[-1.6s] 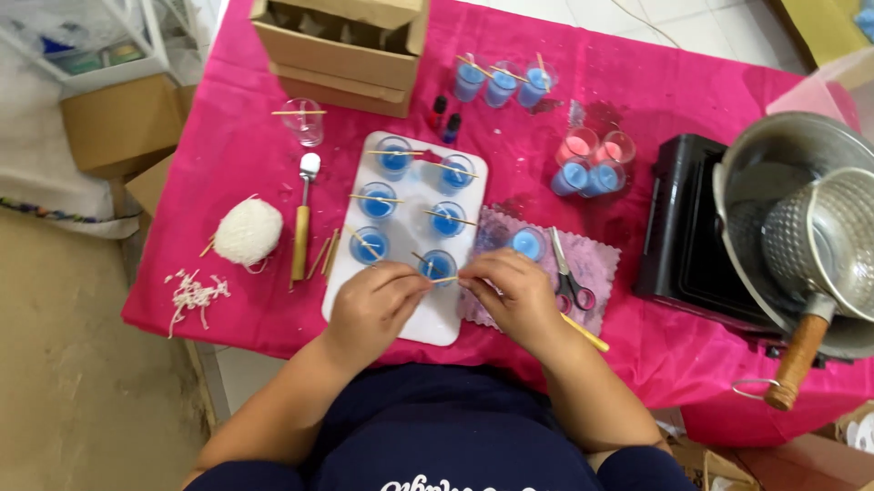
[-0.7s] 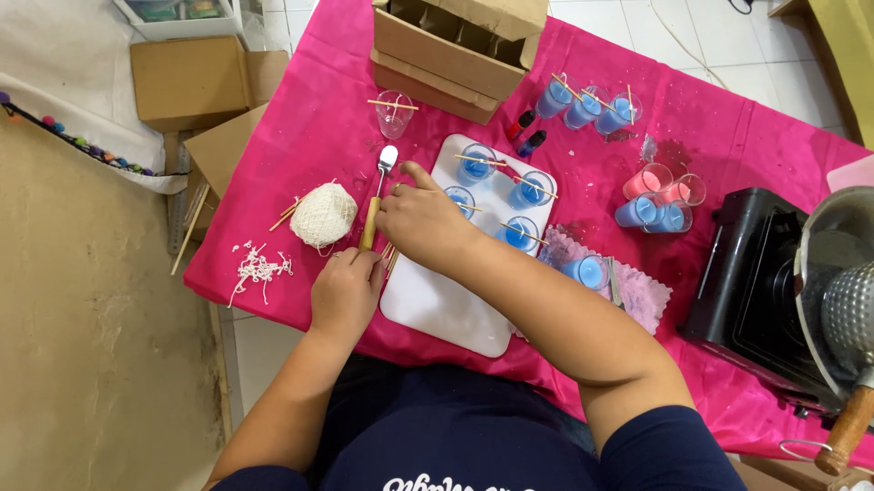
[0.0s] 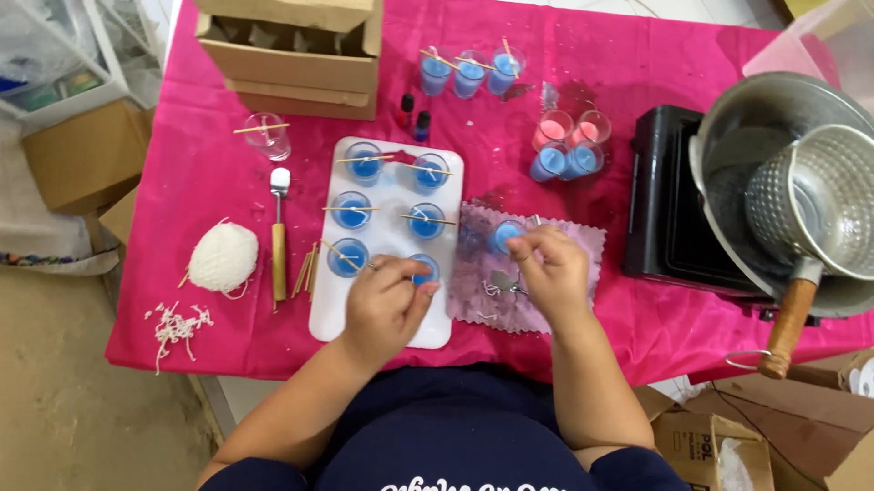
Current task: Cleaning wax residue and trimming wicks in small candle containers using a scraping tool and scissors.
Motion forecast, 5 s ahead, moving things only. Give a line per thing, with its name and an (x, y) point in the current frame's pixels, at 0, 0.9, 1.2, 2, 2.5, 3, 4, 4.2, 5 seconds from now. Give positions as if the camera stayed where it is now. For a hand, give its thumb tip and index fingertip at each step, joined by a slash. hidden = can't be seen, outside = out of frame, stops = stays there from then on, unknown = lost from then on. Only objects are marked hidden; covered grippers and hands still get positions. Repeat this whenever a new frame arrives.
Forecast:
blue candle in small glass: (505, 237) (478, 268) (480, 275) (484, 277) (492, 258) (476, 248) (470, 247) (471, 248) (478, 254)
metal scraper with yellow wooden handle: (579, 322) (579, 322) (579, 322) (579, 322) (579, 322) (517, 295) (548, 304) (591, 300) (548, 304)
left hand: (435, 282)/(420, 302) (468, 286)/(461, 258) (461, 276)/(469, 259) (472, 284)/(473, 260) (506, 285)/(474, 247) (496, 277)/(461, 243) (489, 280)/(457, 242) (491, 281)/(460, 245) (493, 281)/(475, 252)
right hand: (509, 239)/(510, 251) (478, 295)/(491, 242) (488, 272)/(482, 256) (486, 270)/(489, 265) (521, 228)/(521, 237) (503, 264)/(504, 256) (549, 282)/(534, 258) (541, 292)/(533, 258) (493, 286)/(495, 283)

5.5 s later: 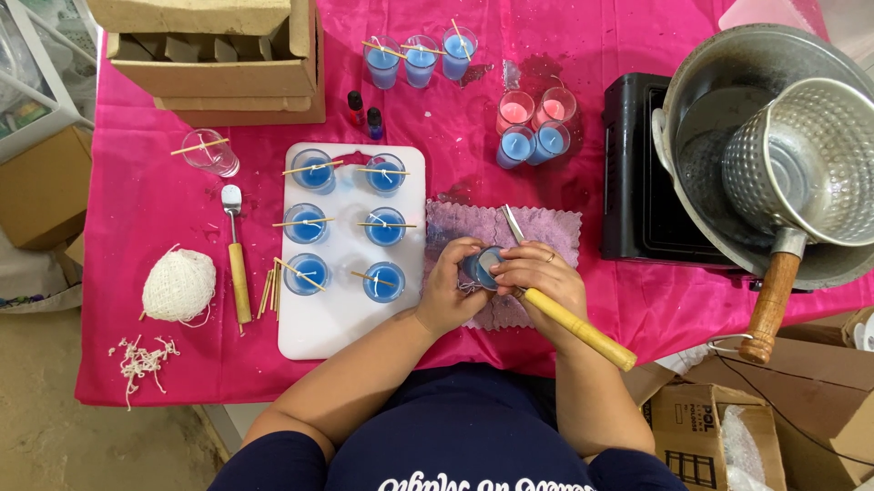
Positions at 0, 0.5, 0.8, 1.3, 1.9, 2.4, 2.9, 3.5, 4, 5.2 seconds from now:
metal scraper with yellow wooden handle: (559, 315) (562, 316) (616, 257) (564, 311) (609, 237) (491, 305) (551, 289) (619, 251) (602, 315) (556, 322)
left hand: (494, 281)/(477, 252) (495, 283)/(476, 254) (494, 284)/(474, 255) (496, 281)/(476, 254) (496, 276)/(478, 256) (508, 294)/(477, 254) (493, 269)/(476, 253) (503, 284)/(475, 258) (492, 281)/(476, 246) (493, 276)/(478, 250)
right hand: (495, 286)/(496, 282) (496, 289)/(497, 285) (552, 257)/(546, 258) (499, 289)/(498, 284) (563, 255)/(552, 260) (499, 290)/(490, 277) (520, 280)/(522, 282) (573, 269)/(563, 266) (532, 284)/(544, 279) (489, 284)/(499, 286)

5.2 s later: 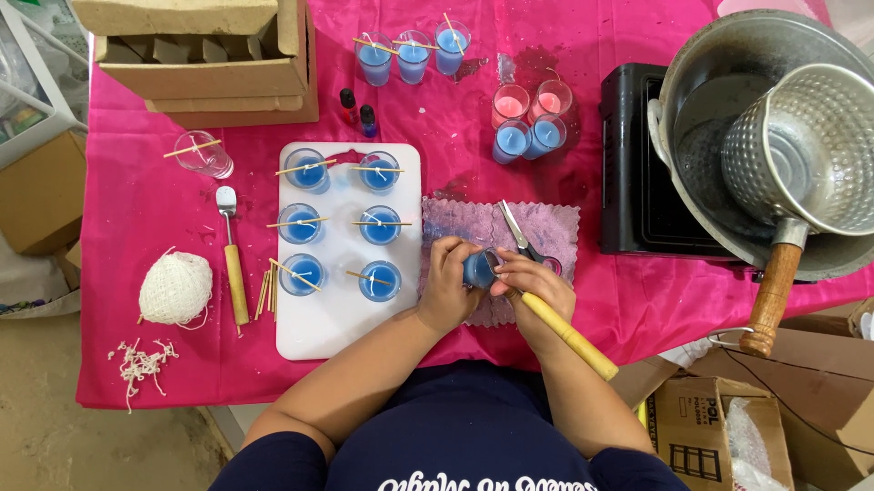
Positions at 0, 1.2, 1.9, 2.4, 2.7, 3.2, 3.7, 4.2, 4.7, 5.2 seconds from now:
metal scraper with yellow wooden handle: (552, 319) (593, 251) (622, 292) (594, 277) (584, 281) (600, 281) (585, 312) (551, 328) (580, 311) (543, 327)
left hand: (491, 273)/(475, 247) (499, 286)/(466, 246) (492, 288)/(455, 262) (501, 289)/(475, 250) (502, 290)/(486, 247) (504, 285)/(490, 248) (495, 273)/(483, 237) (491, 275)/(485, 247) (495, 279)/(475, 235) (495, 293)/(474, 254)
right hand: (485, 282)/(496, 283) (552, 252)/(535, 251) (559, 273)/(550, 262) (524, 271)/(528, 267) (513, 272)/(517, 268) (539, 265)/(545, 259) (523, 287)/(527, 293) (495, 298)/(495, 306) (506, 291)/(518, 290) (486, 300)/(494, 295)

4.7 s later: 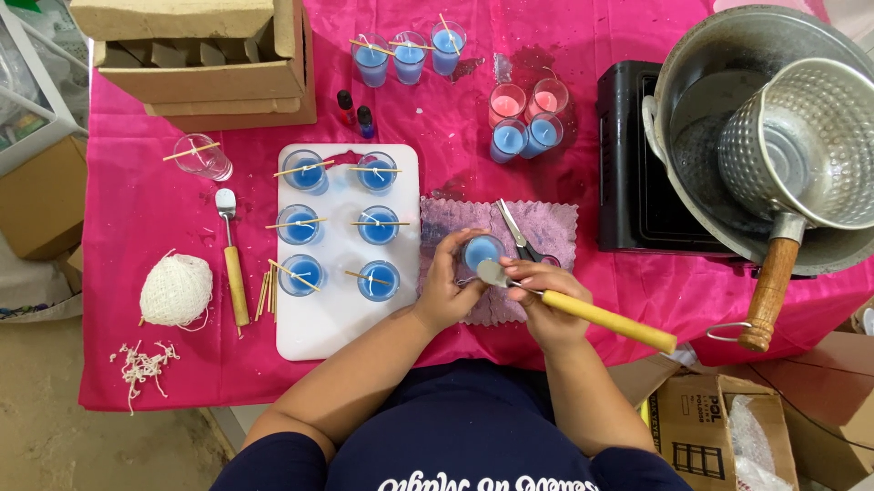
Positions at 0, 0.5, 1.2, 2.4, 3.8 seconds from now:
blue candle in small glass: (481, 255) (475, 273) (475, 276) (476, 275) (480, 262)
metal scraper with yellow wooden handle: (578, 308) (541, 325) (538, 328) (540, 329) (564, 321)
left hand: (494, 277)/(472, 234) (493, 291)/(473, 253) (499, 302)/(475, 259) (500, 295)/(475, 256) (489, 276)/(473, 236)
right hand: (504, 289)/(516, 288) (484, 298)/(492, 293) (478, 299)/(486, 297) (484, 290)/(494, 291) (506, 285)/(515, 285)

